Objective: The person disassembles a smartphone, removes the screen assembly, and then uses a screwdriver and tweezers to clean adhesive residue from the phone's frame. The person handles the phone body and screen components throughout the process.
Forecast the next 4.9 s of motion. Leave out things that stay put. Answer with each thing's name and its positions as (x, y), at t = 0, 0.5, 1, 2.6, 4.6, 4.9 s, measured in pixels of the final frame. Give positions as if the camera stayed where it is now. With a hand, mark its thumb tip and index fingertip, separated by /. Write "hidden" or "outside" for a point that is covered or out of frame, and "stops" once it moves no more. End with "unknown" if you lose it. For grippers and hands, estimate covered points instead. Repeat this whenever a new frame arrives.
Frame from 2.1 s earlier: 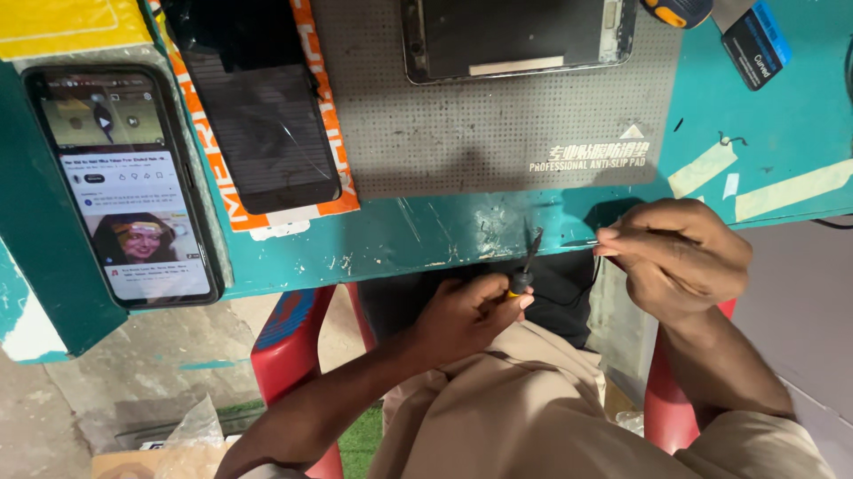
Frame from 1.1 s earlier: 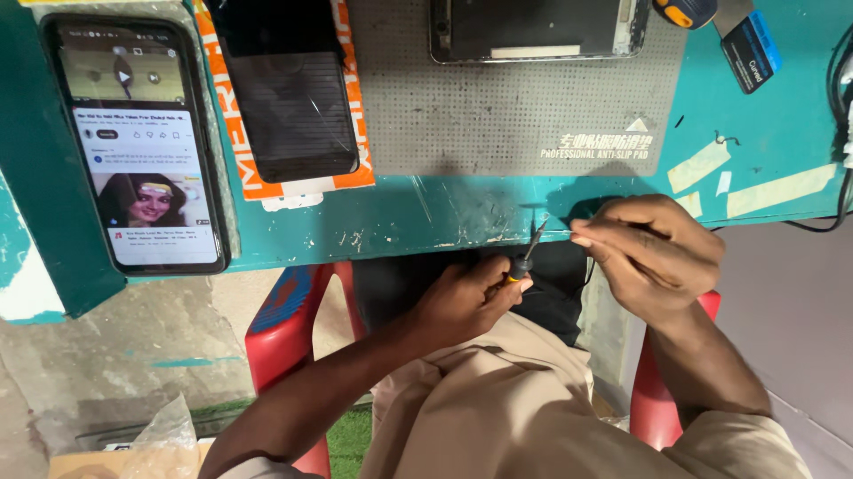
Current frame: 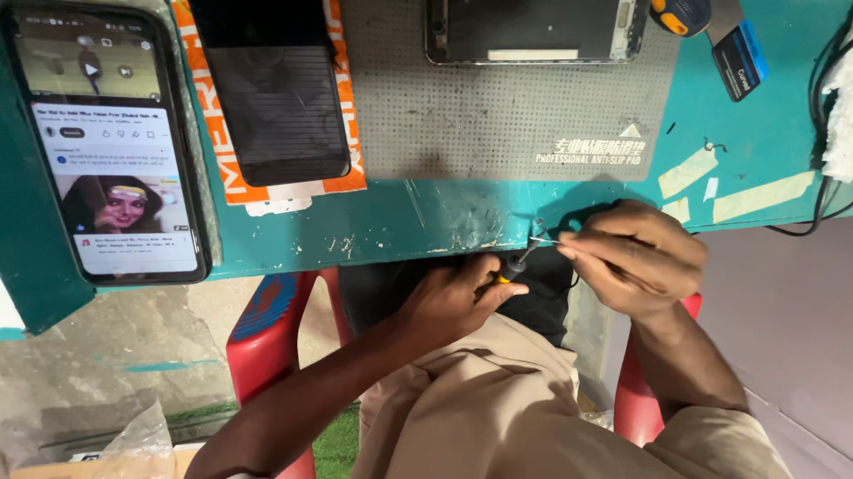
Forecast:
thin metal pick: (546, 241) (556, 207) (552, 233) hidden hidden hidden
right hand: (563, 228)/(577, 221) (567, 219)/(579, 211) (568, 229)/(582, 220) outside unknown

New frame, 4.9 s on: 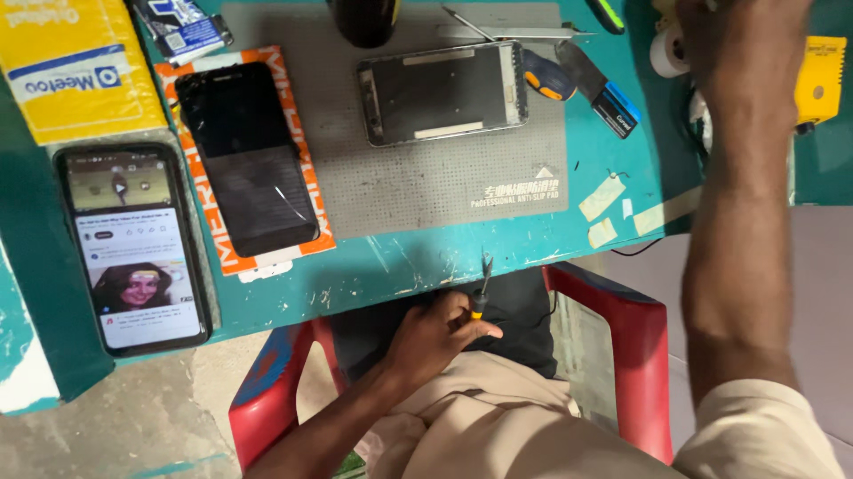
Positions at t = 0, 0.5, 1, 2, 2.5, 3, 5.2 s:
right hand: (704, 11)/outside (715, 29)/(712, 16) (732, 28)/(718, 13) outside unknown

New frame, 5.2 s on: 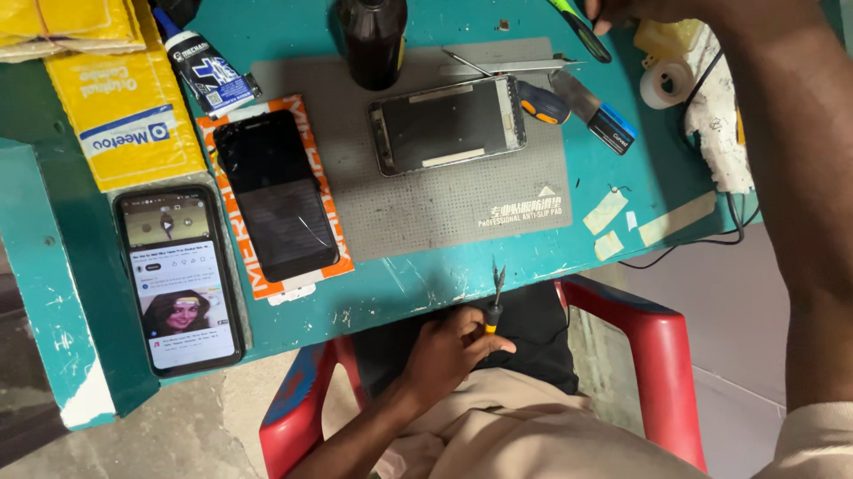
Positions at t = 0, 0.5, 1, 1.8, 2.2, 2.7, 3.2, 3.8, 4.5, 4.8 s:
flat silver scalpel blade: hidden hidden hidden hidden (620, 27) (620, 26) (629, 63) (644, 169) (646, 208) (644, 201)

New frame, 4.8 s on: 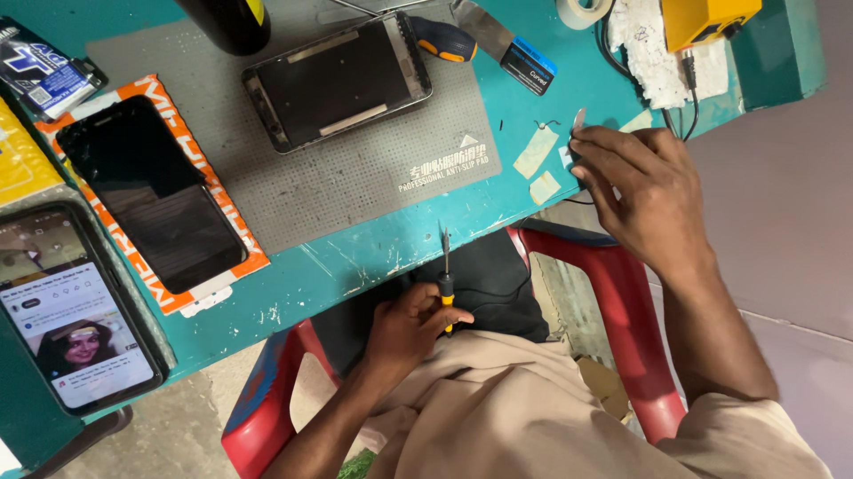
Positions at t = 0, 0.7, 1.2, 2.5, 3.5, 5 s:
flat silver scalpel blade: (577, 126) (572, 163) (575, 161) (543, 178) hidden hidden
right hand: (575, 169)/(574, 147) (570, 208)/(565, 186) (572, 193)/(565, 181) (545, 221)/(542, 203) outside unknown

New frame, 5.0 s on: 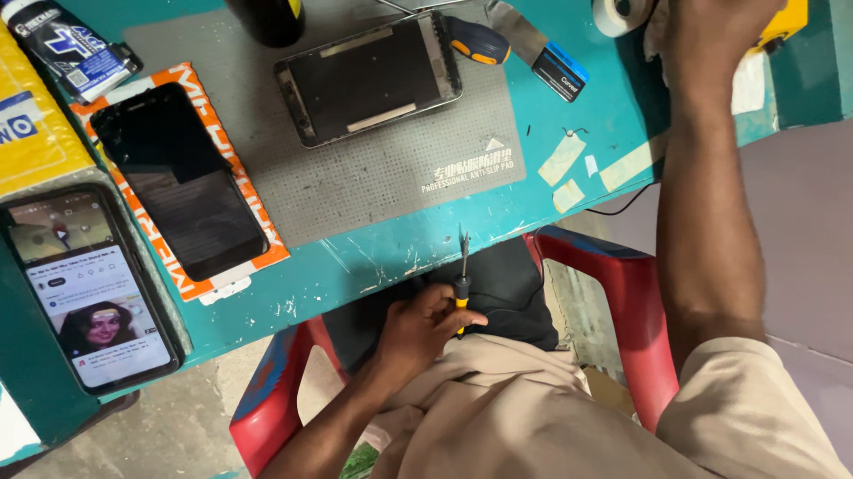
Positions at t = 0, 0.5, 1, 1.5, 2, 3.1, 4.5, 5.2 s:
flat silver scalpel blade: hidden hidden hidden (502, 265) (485, 252) (486, 246) (469, 229) (467, 228)

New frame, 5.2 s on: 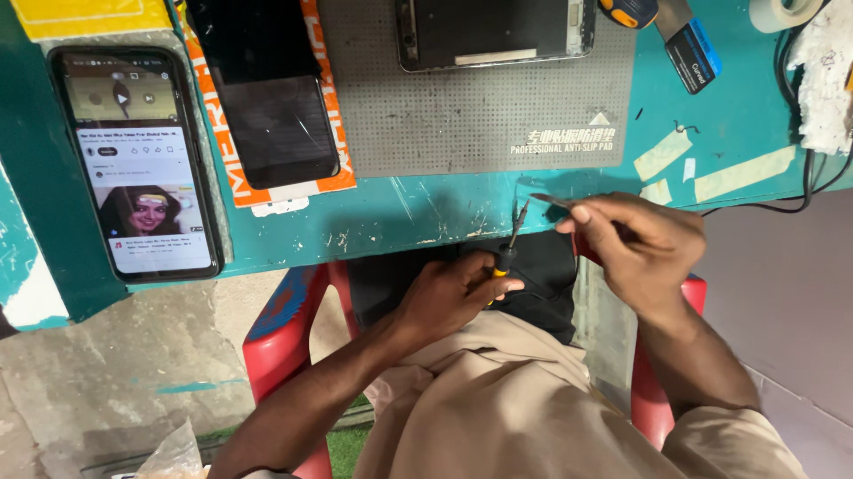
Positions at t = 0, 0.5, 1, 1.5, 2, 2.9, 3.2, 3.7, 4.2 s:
flat silver scalpel blade: (553, 201) (553, 207) (559, 206) (556, 224) (550, 211) (538, 202) (538, 193) (541, 196) (537, 204)
left hand: (514, 288)/(496, 280) (512, 287)/(492, 275) (511, 289)/(490, 275) (511, 291)/(488, 278) (510, 289)/(488, 277) (505, 280)/(502, 271) (500, 276)/(503, 269) (506, 279)/(500, 272) (517, 288)/(488, 270)
right hand: (581, 203)/(578, 201) (581, 210)/(579, 209) (583, 212)/(581, 212) (580, 222)/(581, 218) (573, 218)/(582, 202) (564, 194)/(567, 186) (562, 191)/(567, 177) (564, 193)/(569, 183) (562, 196)/(564, 189)

